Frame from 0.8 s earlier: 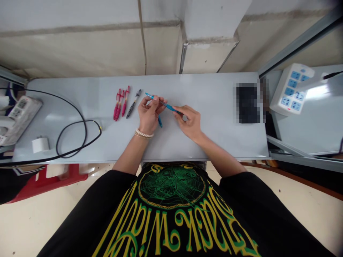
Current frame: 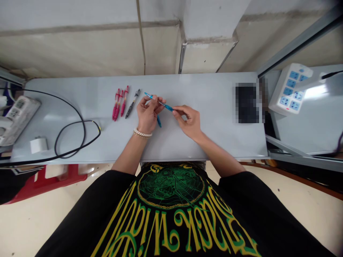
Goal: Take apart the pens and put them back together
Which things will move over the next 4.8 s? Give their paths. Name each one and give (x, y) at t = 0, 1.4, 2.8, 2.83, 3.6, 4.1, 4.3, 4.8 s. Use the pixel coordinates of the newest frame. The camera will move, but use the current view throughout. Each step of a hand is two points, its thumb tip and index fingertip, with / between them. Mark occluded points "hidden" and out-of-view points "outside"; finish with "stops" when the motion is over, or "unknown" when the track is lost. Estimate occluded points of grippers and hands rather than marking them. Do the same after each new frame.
blue pen grip with dark refill: (169, 108) (170, 116) (170, 109) (170, 109) (170, 113) (173, 113) (173, 108) (174, 110)
left hand: (158, 95)/(152, 99) (154, 91)/(149, 98) (151, 93)/(151, 96) stops
right hand: (172, 112)/(171, 108) (172, 123)/(165, 114) (168, 118)/(171, 114) stops

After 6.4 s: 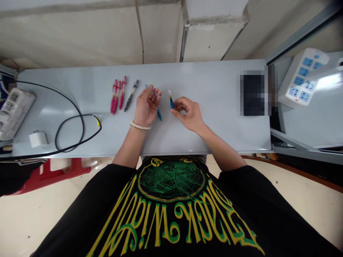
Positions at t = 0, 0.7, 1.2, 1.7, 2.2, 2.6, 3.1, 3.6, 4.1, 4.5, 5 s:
blue pen grip with dark refill: (172, 104) (167, 110) (167, 110) (168, 109) stops
right hand: (169, 110)/(172, 107) (169, 116)/(167, 114) (170, 115)/(168, 113) (170, 114)/(168, 112) (170, 115)/(168, 112) (170, 114)/(168, 112) (170, 115)/(168, 113) (169, 115)/(167, 112) (170, 113)/(168, 110) stops

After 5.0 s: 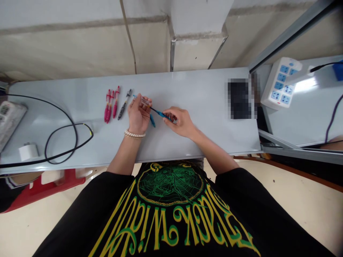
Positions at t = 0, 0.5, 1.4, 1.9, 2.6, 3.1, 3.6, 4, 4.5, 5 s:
clear pen barrel with blue clicker: (141, 100) (141, 99) (141, 98) (149, 100) (145, 99) (146, 100) (146, 100) (146, 100) (146, 101) (149, 101)
blue pen grip with dark refill: (161, 114) (160, 114) (162, 109) (164, 108) (163, 106) (163, 107) (163, 108) stops
right hand: (164, 119)/(161, 117) (164, 118)/(161, 116) (165, 113)/(165, 112) (166, 112)/(166, 113) (164, 112)/(167, 107) stops

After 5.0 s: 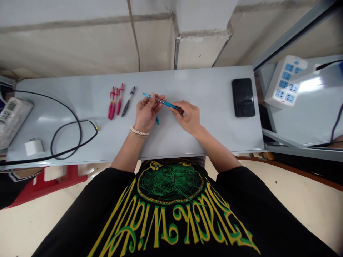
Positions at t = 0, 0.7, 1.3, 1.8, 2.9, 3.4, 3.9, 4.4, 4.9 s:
clear pen barrel with blue clicker: (153, 98) (152, 97) (152, 98) (152, 98) (153, 98) (153, 99) (153, 98) (152, 97) (129, 109)
blue pen grip with dark refill: (169, 105) (168, 105) (168, 106) (168, 106) (167, 109) (168, 109) (167, 109) (165, 110) (132, 136)
left hand: (155, 91)/(157, 97) (156, 90)/(157, 96) (157, 90)/(157, 98) (158, 91)/(157, 98) (158, 90)/(157, 99) (158, 92)/(158, 99) (158, 92)/(157, 99) (155, 90)/(156, 97) (133, 109)/(136, 109)
right hand: (170, 108)/(169, 106) (170, 109)/(168, 107) (172, 107)/(173, 113) (172, 107)/(176, 115) (168, 109)/(176, 118) (168, 110)/(177, 118) (169, 109)/(177, 117) (167, 109)/(175, 119) (164, 113)/(170, 118)

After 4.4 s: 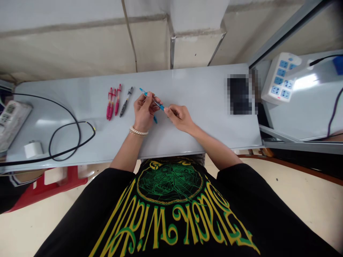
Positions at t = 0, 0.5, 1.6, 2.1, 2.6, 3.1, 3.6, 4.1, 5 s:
clear pen barrel with blue clicker: (149, 96) (126, 109) (134, 110) (134, 110) hidden hidden hidden hidden hidden
blue pen grip with dark refill: (162, 109) (130, 135) (129, 123) stops
clear pen barrel with pink clicker: hidden (147, 102) (143, 98) (151, 95) (147, 95) (146, 94) (145, 94) (140, 94) (142, 94)
blue pen grip with red refill: (155, 119) (155, 119) (156, 110) (162, 106) (160, 103) (160, 102) (162, 103) (160, 102) (161, 109)
left hand: (151, 89)/(153, 97) (131, 109)/(134, 109) (150, 94)/(150, 93) (158, 91)/(155, 95) (153, 88)/(151, 94) (150, 87)/(149, 93) (149, 87)/(148, 92) (142, 85)/(143, 91) (144, 84)/(145, 91)
right hand: (164, 107)/(172, 117) (161, 112)/(168, 117) (156, 110)/(164, 110) (160, 110)/(164, 115) (161, 103)/(159, 104) (160, 104)/(160, 103) (161, 104)/(163, 104) (162, 102)/(164, 100) (164, 114)/(160, 110)

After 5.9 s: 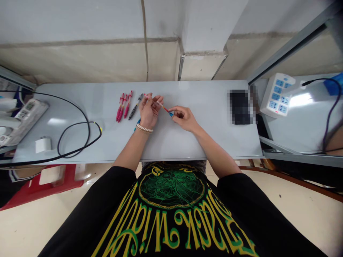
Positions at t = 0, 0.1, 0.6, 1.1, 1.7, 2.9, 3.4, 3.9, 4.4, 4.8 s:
clear pen barrel with pink clicker: (150, 98) (151, 98) (154, 98) (157, 97) stops
left hand: (151, 91)/(152, 95) (150, 92)/(152, 94) (153, 93)/(155, 94) (159, 94)/(158, 94) (160, 94)/(158, 95) (165, 96)/(161, 97) (165, 96)/(161, 96) (165, 97)/(162, 97) (164, 96)/(161, 97) (160, 94)/(158, 97)

